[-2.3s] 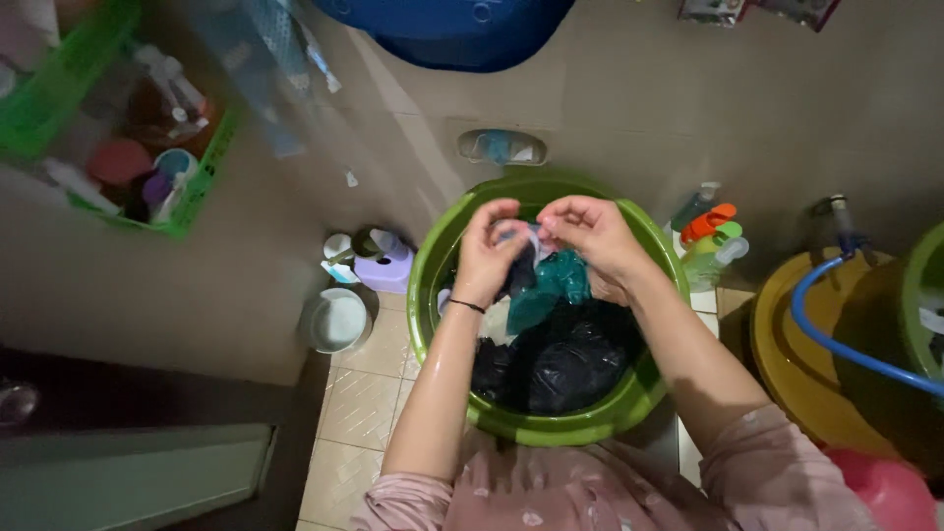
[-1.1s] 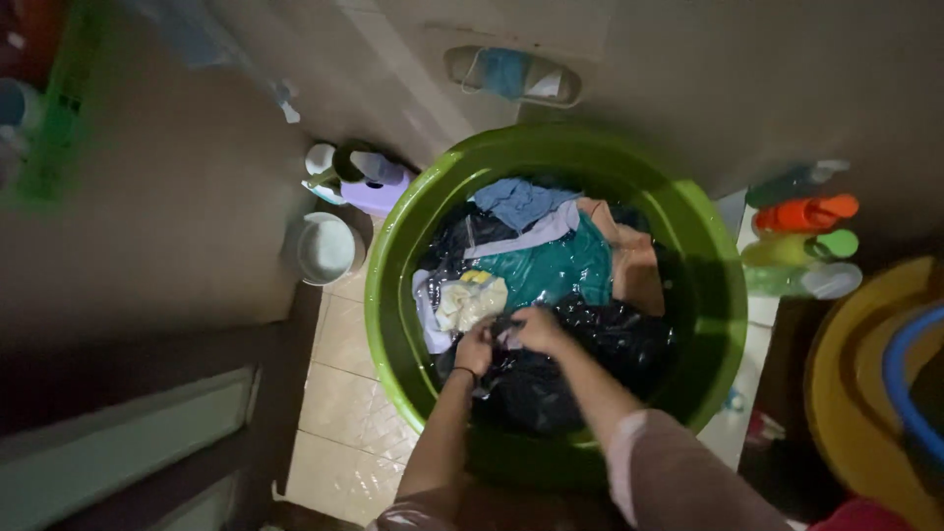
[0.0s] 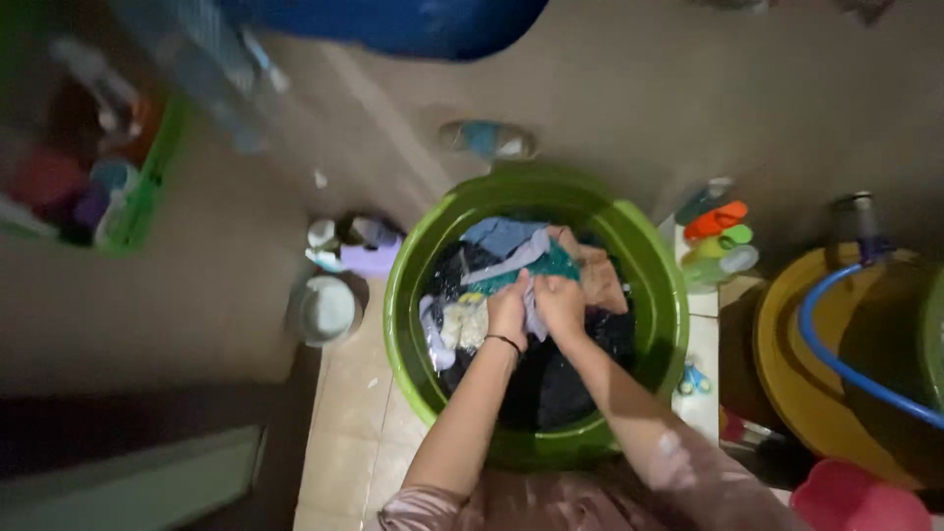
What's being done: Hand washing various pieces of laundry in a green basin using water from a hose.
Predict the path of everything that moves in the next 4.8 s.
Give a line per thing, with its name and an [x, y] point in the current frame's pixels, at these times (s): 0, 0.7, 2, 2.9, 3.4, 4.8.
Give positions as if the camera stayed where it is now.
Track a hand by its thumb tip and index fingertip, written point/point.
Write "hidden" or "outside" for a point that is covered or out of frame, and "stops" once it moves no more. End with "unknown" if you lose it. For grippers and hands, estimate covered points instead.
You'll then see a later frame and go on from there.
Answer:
lavender and black sock: [533, 310] outside hidden hidden hidden hidden
cream cloth with yellow patch: [466, 323] [466, 323] [493, 334] [537, 286] [526, 251] [538, 299]
left hand: [529, 266]/[536, 275] [939, 329]/[941, 326] [487, 335]/[480, 329] [524, 270]/[526, 263] [524, 257]/[522, 213] [510, 312]/[521, 300]
right hand: [538, 273]/[544, 288] outside [499, 346]/[498, 318] [552, 263]/[558, 268] [542, 255]/[536, 225] [558, 305]/[561, 290]

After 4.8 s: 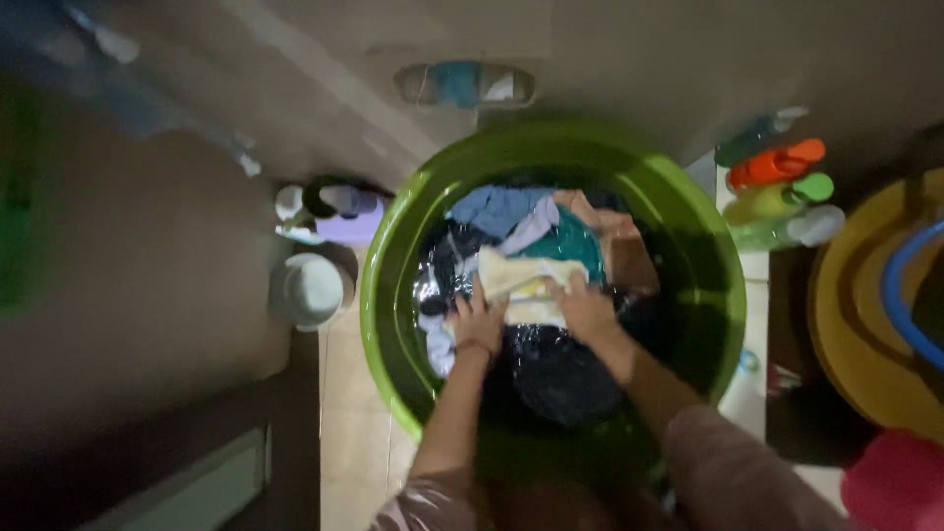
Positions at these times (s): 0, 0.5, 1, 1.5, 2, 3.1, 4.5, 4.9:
cream cloth with yellow patch: [531, 286] [518, 278] [511, 310] [535, 307] [535, 314] [666, 326] hidden hidden
peach undergarment: [619, 245] [619, 245] [619, 245] [619, 245] [619, 245] [619, 245] [619, 245] [586, 255]
left hand: [498, 314]/[509, 296] [504, 302]/[511, 288] [472, 304]/[504, 295] [499, 292]/[518, 280] [517, 289]/[530, 288] [679, 283]/[681, 286] [551, 279]/[542, 267] [523, 345]/[513, 308]
right hand: [555, 299]/[558, 277] [546, 290]/[534, 280] [509, 354]/[511, 343] [535, 301]/[525, 288] [526, 293]/[541, 291] [730, 272]/[683, 292] [608, 287]/[600, 286] [586, 312]/[591, 307]

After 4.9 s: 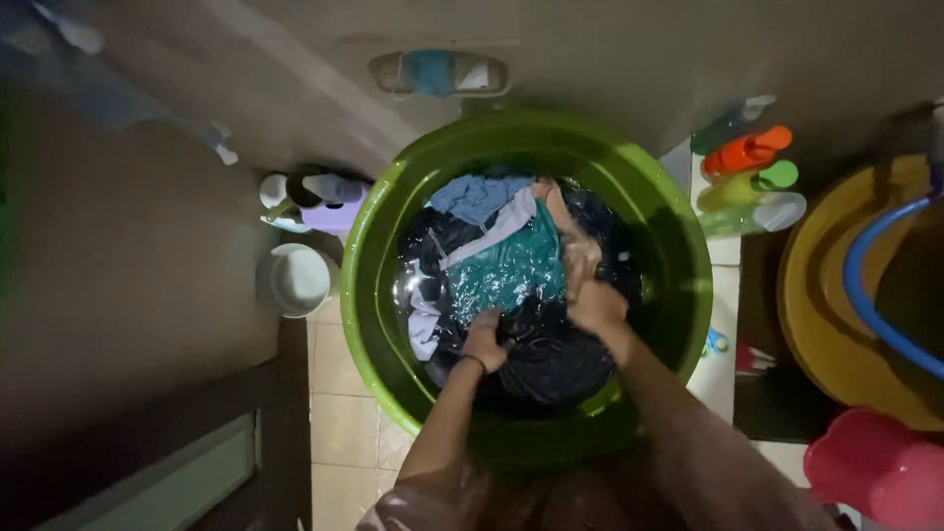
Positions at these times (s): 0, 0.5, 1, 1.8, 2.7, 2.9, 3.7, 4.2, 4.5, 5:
peach undergarment: [575, 251] [501, 284] [497, 288] [500, 333] [655, 470] outside hidden hidden hidden hidden
teal garment: [509, 273] [509, 273] [509, 273] [509, 273] [509, 273] [509, 273] [509, 273] [509, 273] [509, 273] [503, 310]
left hand: [511, 340]/[502, 303] [519, 302]/[515, 287] [437, 301]/[443, 280] [449, 266]/[483, 238] [592, 315]/[614, 328] [770, 396]/[791, 414] [791, 295]/[778, 291] [629, 321]/[620, 317] [510, 370]/[459, 317] [496, 369]/[480, 336]
right hand: [575, 308]/[579, 303] [487, 331]/[504, 318] [498, 303]/[510, 250] [500, 246]/[494, 243] [621, 323]/[611, 337] [799, 395]/[779, 396] [882, 343]/[853, 337] [650, 334]/[641, 335] [567, 339]/[564, 332] [518, 344]/[531, 326]

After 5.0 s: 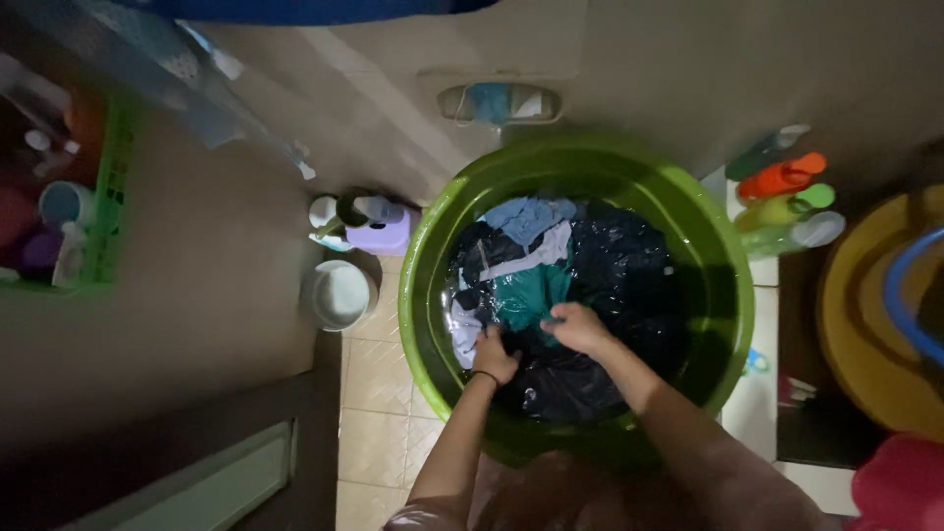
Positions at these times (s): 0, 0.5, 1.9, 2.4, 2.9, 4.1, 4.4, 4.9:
teal garment: [529, 298] [616, 245] [568, 302] [567, 275] [553, 297] [528, 279] [509, 288] [540, 289]
left hand: [522, 356]/[507, 327] [541, 282]/[540, 250] [542, 331]/[554, 284] [530, 294]/[529, 261] [523, 321]/[534, 285] [511, 266]/[527, 256] [512, 253]/[534, 251] [523, 249]/[530, 244]
right hand: [542, 329]/[554, 315] [703, 187]/[707, 197] [585, 332]/[560, 284] [597, 286]/[583, 265] [577, 310]/[547, 295] [520, 273]/[515, 247] [493, 329]/[491, 286] [521, 279]/[530, 244]

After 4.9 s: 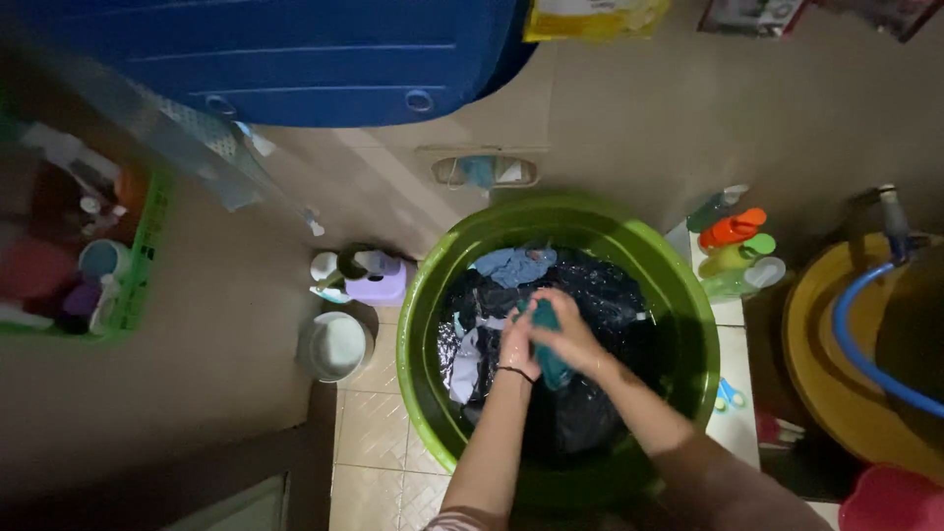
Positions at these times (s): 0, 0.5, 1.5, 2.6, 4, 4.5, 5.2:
teal garment: [547, 339] [540, 317] outside hidden hidden outside outside
lavender and black sock: [465, 367] [465, 367] [465, 367] [465, 367] [520, 367] [595, 354] outside
left hand: [528, 301]/[535, 296] [526, 291]/[539, 291] outside [535, 347]/[524, 330] [519, 335]/[526, 351] [580, 334]/[581, 335] outside
right hand: [529, 330]/[536, 295] [537, 300]/[553, 297] outside [597, 370]/[594, 364] [499, 377]/[508, 367] [615, 336]/[610, 343] outside

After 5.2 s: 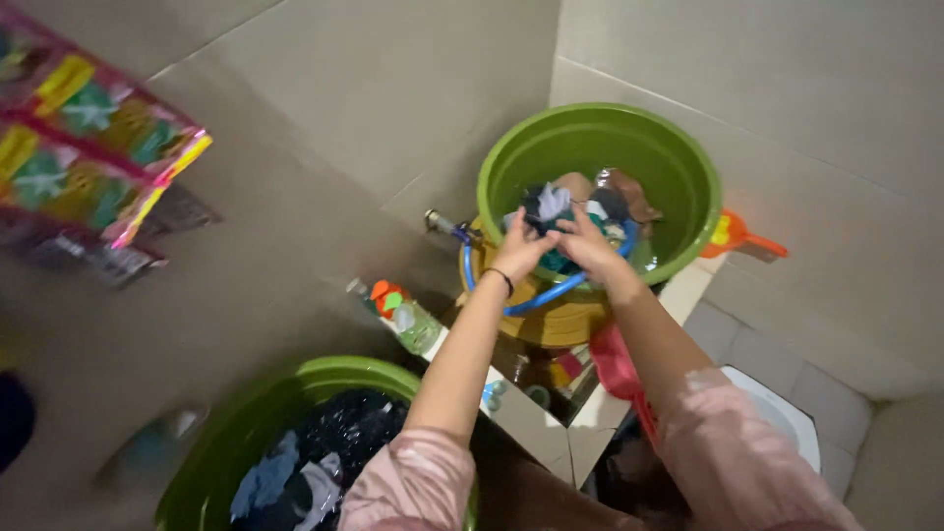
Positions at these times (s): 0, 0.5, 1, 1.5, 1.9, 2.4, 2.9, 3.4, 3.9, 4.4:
lavender and black sock: [317, 490] [317, 490] [328, 516] outside [378, 521] outside [351, 528] outside outside [445, 441]
left hand: [559, 231]/[528, 204] [452, 347]/[451, 337] outside outside outside/[340, 517] outside outside/[319, 526] outside outside/[306, 530] [416, 438]/[434, 433]
right hand: [551, 232]/[565, 207] [449, 358]/[441, 353] [338, 525]/[326, 508] outside/[317, 515] [386, 521]/[361, 508] outside outside/[313, 527] outside outside [449, 404]/[436, 424]

